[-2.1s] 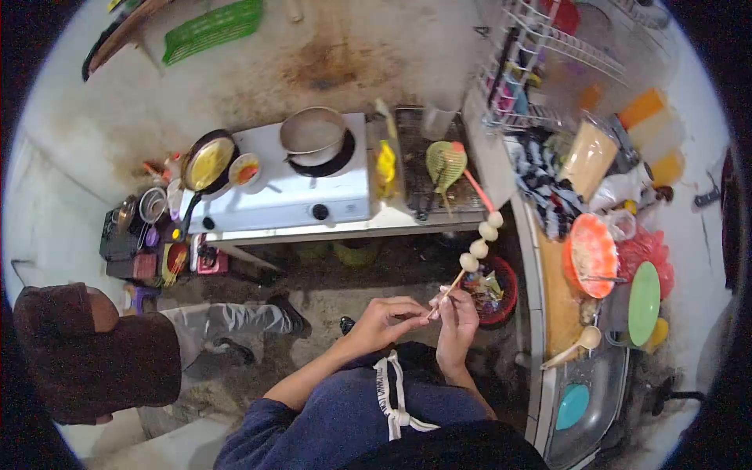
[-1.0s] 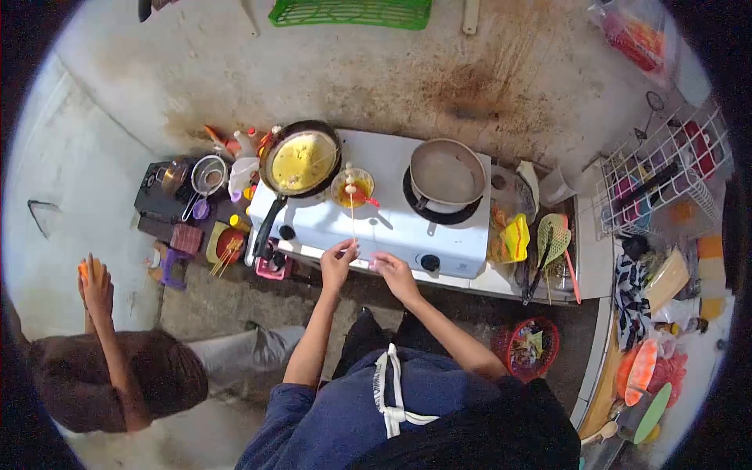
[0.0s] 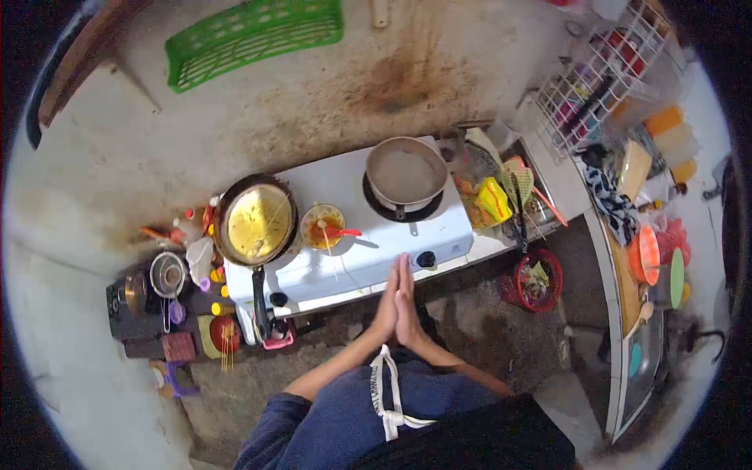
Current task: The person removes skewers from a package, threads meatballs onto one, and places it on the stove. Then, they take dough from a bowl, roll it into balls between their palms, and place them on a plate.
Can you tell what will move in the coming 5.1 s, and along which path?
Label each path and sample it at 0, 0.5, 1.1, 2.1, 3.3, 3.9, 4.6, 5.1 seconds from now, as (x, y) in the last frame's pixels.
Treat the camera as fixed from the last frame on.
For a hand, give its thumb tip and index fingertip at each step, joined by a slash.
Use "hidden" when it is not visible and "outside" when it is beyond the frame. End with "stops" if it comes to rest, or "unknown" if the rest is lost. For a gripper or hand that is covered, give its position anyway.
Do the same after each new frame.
wooden skewer for three meatballs: hidden hidden hidden hidden hidden hidden (683, 151) (717, 261)
left hand: (390, 285)/(388, 264) (447, 258)/(457, 256) (570, 304)/(579, 313) (644, 309)/(639, 314) unknown
right hand: (400, 287)/(407, 257) (452, 290)/(458, 261) (563, 308)/(577, 302) (654, 311)/(657, 308) (640, 142)/(636, 139) (637, 140)/(637, 138) (701, 130)/(699, 128) (713, 267)/(711, 260)

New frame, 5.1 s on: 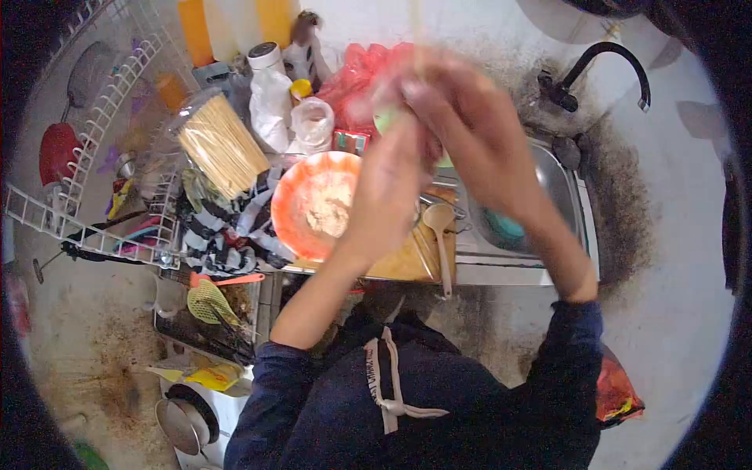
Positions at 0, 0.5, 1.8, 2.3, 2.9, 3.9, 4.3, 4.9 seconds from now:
wooden skewer for three meatballs: (415, 41) hidden (440, 225) (446, 230) (451, 236) (440, 223) (433, 219) (443, 217)
left hand: (424, 135)/(442, 135) (438, 280)/(442, 258) (441, 280)/(443, 257) stops
right hand: (414, 91)/(387, 83) (494, 262)/(484, 238) (469, 252)/(458, 231) (478, 259)/(467, 235) (480, 264)/(472, 242) (475, 246)/(463, 228) (463, 240)/(463, 232) (484, 238)/(470, 222)

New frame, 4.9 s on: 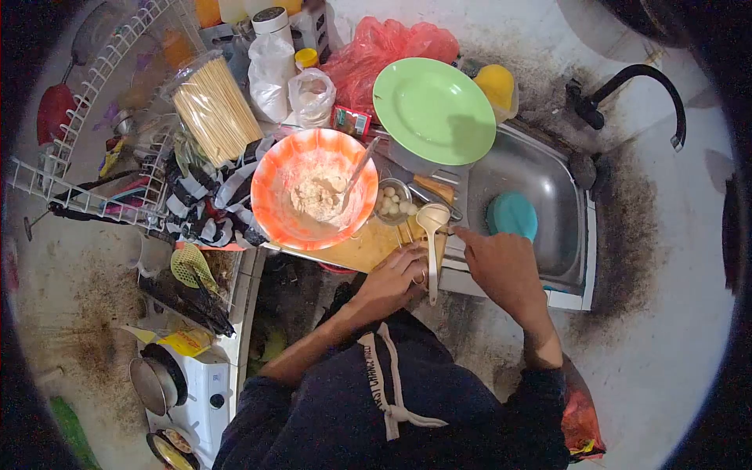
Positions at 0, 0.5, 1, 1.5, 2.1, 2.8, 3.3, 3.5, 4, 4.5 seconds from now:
wooden skewer for three meatballs: (432, 221) (425, 222) (423, 218) (422, 218) (421, 215) (417, 213) (418, 211) (415, 211) (417, 221) (431, 243)
right hand: (474, 252)/(462, 231) (461, 247)/(450, 228) (466, 245)/(457, 232) (459, 242)/(448, 223) (456, 240)/(445, 220) (446, 233)/(434, 219) (448, 237)/(439, 217) (443, 238)/(435, 217) (441, 241)/(435, 227) (452, 271)/(448, 254)

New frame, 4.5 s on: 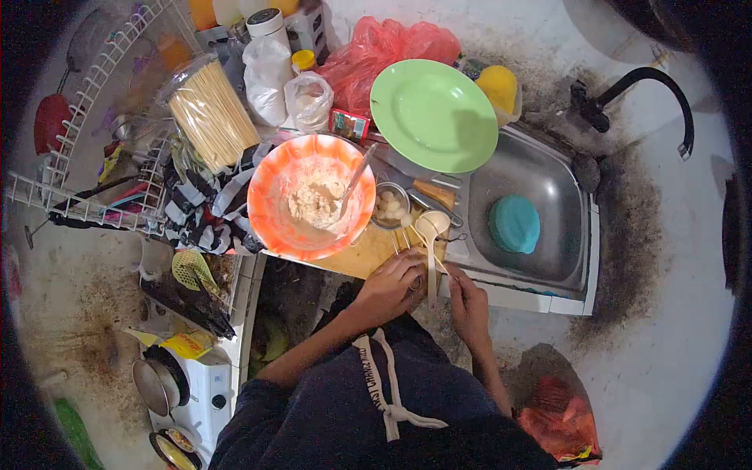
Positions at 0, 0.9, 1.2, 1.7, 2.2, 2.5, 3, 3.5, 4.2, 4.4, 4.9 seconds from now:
wooden skewer for three meatballs: (430, 251) (433, 246) (428, 241) (427, 235) (425, 236) (429, 235) (425, 250) (417, 264) (425, 261) (427, 260) (436, 270)
left hand: (421, 289)/(423, 270) (424, 291)/(421, 274) (423, 290)/(421, 272) (419, 289)/(420, 272) (419, 290)/(420, 272) (419, 290)/(419, 273) (426, 290)/(431, 263) (418, 283)/(428, 276) (419, 288)/(425, 276) (419, 289)/(424, 277) (426, 297)/(433, 285)
right hand: (451, 280)/(447, 263) (468, 280)/(464, 260) (463, 271)/(457, 258) (465, 262)/(459, 248) (456, 261)/(459, 258) (467, 261)/(460, 251) (445, 287)/(439, 271) (421, 293)/(418, 284) (437, 267)/(441, 244) (442, 267)/(442, 247) (466, 250)/(462, 234)

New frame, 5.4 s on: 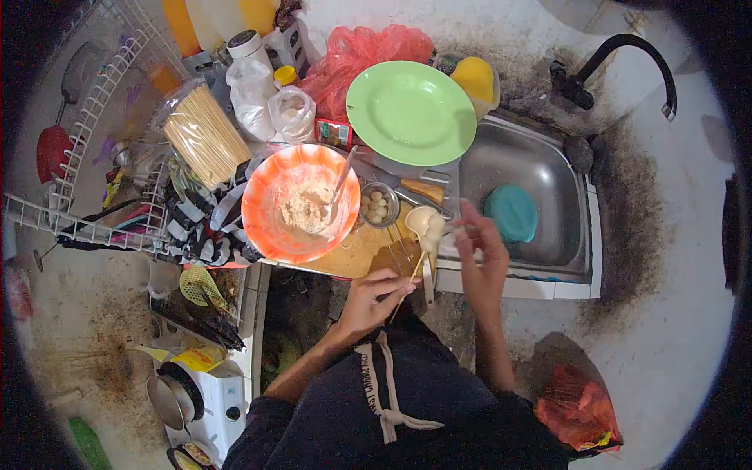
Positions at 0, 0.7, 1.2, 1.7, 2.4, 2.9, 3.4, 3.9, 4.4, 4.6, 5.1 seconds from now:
wooden skewer for three meatballs: (421, 261) (394, 253) (407, 263) (408, 264) (409, 262) (405, 259) (410, 264) (401, 260) (410, 271) (408, 271) (388, 267)
left hand: (409, 289)/(415, 277) (392, 277)/(404, 277) (403, 289)/(411, 287) (405, 288)/(412, 285) (405, 286)/(412, 280) (399, 283)/(408, 279) (402, 289)/(411, 284) (396, 283)/(404, 279) (404, 293)/(411, 290) (402, 294)/(409, 291) (389, 286)/(399, 285)
right hand: (453, 237)/(453, 222) (424, 265)/(435, 259) (411, 243)/(434, 218) (418, 251)/(432, 222) (410, 254)/(429, 225) (415, 242)/(442, 211) (422, 236)/(435, 207) (426, 250)/(456, 220) (432, 223)/(453, 192) (425, 226)/(449, 193) (433, 262)/(440, 247)

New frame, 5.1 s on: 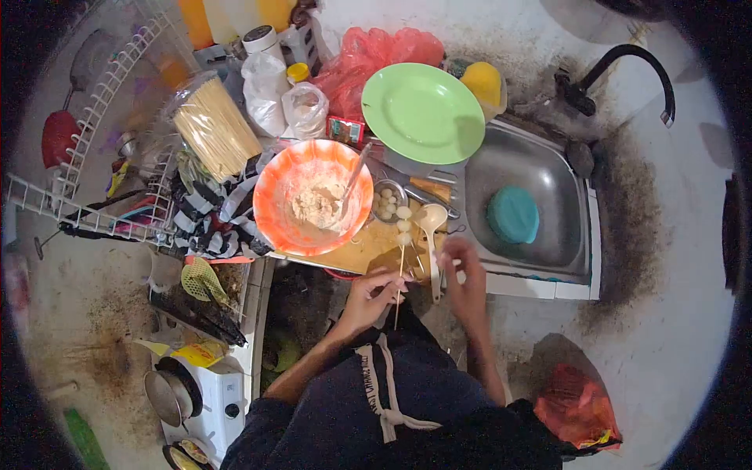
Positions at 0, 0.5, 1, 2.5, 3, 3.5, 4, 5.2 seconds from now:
wooden skewer for three meatballs: (402, 260) (342, 304) (280, 449) (200, 453) (200, 453) (200, 453) (200, 453) hidden
left hand: (399, 281)/(409, 279) (358, 317)/(360, 307) (297, 450)/(292, 442) outside/(224, 468) outside/(226, 469) outside outside (266, 249)/(258, 224)
right hand: (443, 257)/(450, 243) (383, 336)/(375, 325) (328, 444)/(319, 439) (220, 462)/(220, 458) (223, 459)/(224, 453) outside outside (315, 223)/(304, 207)

